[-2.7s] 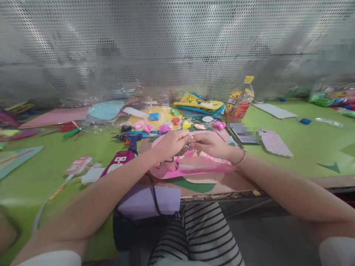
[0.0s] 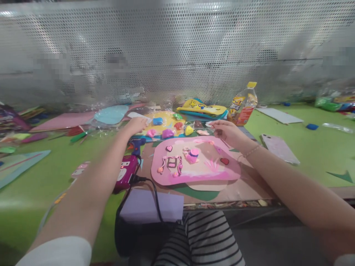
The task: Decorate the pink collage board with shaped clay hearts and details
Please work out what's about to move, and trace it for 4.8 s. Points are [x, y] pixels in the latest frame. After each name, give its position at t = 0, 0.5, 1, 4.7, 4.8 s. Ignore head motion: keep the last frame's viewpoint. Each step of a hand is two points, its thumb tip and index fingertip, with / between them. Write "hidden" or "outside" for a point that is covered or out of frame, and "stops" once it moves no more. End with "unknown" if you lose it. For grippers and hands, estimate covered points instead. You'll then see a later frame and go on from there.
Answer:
brown clay in clear wrapper: [218, 132] [231, 118] hidden hidden hidden
lavender paper sheet: [153, 206] [153, 206] [153, 206] [187, 118] [192, 109]
right hand: [212, 127]/[212, 125] [232, 117]/[230, 115] [223, 128]/[220, 126] [215, 105]/[210, 106] [216, 100]/[211, 101]

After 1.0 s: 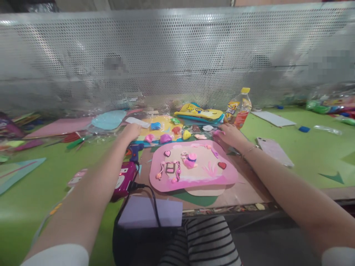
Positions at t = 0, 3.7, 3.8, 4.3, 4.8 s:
lavender paper sheet: [151, 212] [185, 123] [189, 114] [194, 119] [195, 119]
pink clay in clear wrapper: [149, 138] [149, 138] [149, 138] [157, 134] [164, 129]
right hand: [220, 132]/[217, 130] [211, 110]/[207, 111] [212, 105]/[208, 106] [210, 116]/[207, 116] [201, 137]/[194, 136]

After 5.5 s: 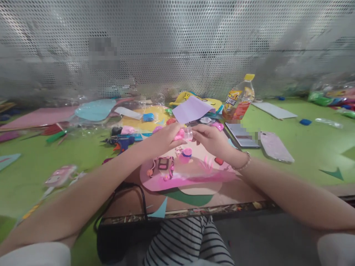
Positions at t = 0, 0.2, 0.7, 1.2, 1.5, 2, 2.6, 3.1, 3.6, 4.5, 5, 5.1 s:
pink clay in clear wrapper: [181, 134] [182, 137] [179, 137] [182, 140] [181, 141] [180, 139] [173, 141] [150, 128] stops
magenta clay in clear wrapper: [218, 126] [218, 126] [218, 126] [218, 126] [218, 126] [218, 126] [218, 126] [218, 126] [215, 125] [186, 131] [178, 137] [178, 138]
left hand: [185, 141]/[185, 131] [186, 141]/[189, 130] [183, 142]/[190, 130] [184, 145]/[190, 137] [184, 144]/[191, 134] [186, 142]/[190, 137] [183, 146]/[182, 146] [146, 134]/[145, 129] [143, 128]/[142, 125] [185, 138]/[186, 131] [180, 145]/[178, 139] [180, 145]/[176, 141]
right hand: [192, 133]/[186, 135] [190, 138]/[187, 138] [188, 139]/[187, 139] [190, 141]/[192, 143] [189, 143]/[188, 143] [189, 140]/[187, 142] [184, 159]/[180, 157] [213, 118]/[206, 118] [215, 127]/[219, 128] [184, 146]/[187, 132] [189, 144]/[180, 132] [189, 144]/[183, 135]

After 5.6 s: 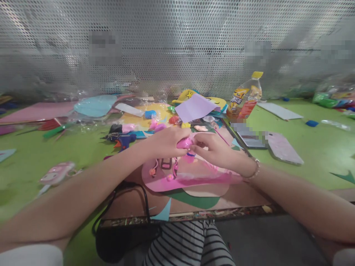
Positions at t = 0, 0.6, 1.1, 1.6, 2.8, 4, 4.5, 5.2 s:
small magenta clay piece: hidden hidden hidden hidden hidden hidden [204, 128] [211, 123]
left hand: [185, 150]/[182, 145] [191, 154]/[183, 145] [195, 155]/[187, 145] [192, 141]/[190, 141] [195, 155]/[192, 135] [192, 149]/[187, 146] [192, 143]/[185, 142] [192, 141]/[185, 145]
right hand: [190, 147]/[199, 152] [191, 148]/[198, 151] [190, 152]/[199, 152] [186, 152]/[199, 155] [198, 139]/[199, 143] [195, 146]/[189, 144] [201, 130]/[200, 131] [206, 123]/[205, 130]

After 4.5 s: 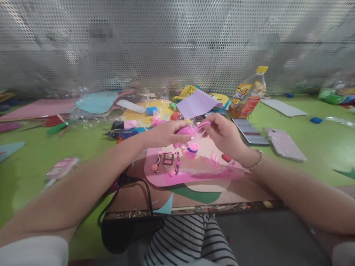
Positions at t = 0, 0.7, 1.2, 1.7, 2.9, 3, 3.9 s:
magenta clay in clear wrapper: [186, 132] [183, 137] [173, 121] [178, 128] [183, 133] [181, 132] hidden
small magenta clay piece: [206, 124] [213, 119] hidden hidden hidden hidden hidden
left hand: [194, 139]/[187, 138] [194, 137]/[187, 141] [179, 119]/[174, 125] [187, 129]/[180, 134] [191, 140]/[184, 140] [191, 138]/[184, 138] [155, 123]/[151, 122]
right hand: [203, 126]/[202, 127] [208, 119]/[208, 126] [205, 121]/[203, 117] [199, 127]/[197, 123] [198, 139]/[192, 137] [201, 134]/[195, 136] [206, 139]/[204, 141]

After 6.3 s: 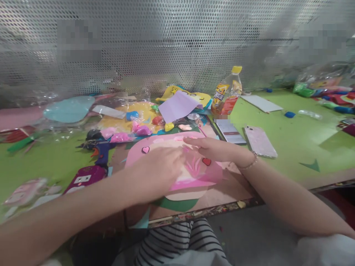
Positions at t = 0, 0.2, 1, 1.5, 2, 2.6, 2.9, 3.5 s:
thin pink sculpting tool: [202, 133] [202, 133] [202, 133] [202, 133] [205, 129] [208, 125] [211, 125] [191, 141]
pink collage board: [173, 163] [173, 163] [173, 163] [173, 163] [173, 163] [170, 168] [170, 171] [170, 168]
right hand: [199, 149]/[182, 142] [195, 154]/[181, 152] [189, 161]/[179, 153] [188, 164]/[179, 150] [192, 148]/[184, 141] [208, 134]/[208, 134] [209, 126]/[206, 127] [189, 138]/[192, 144]

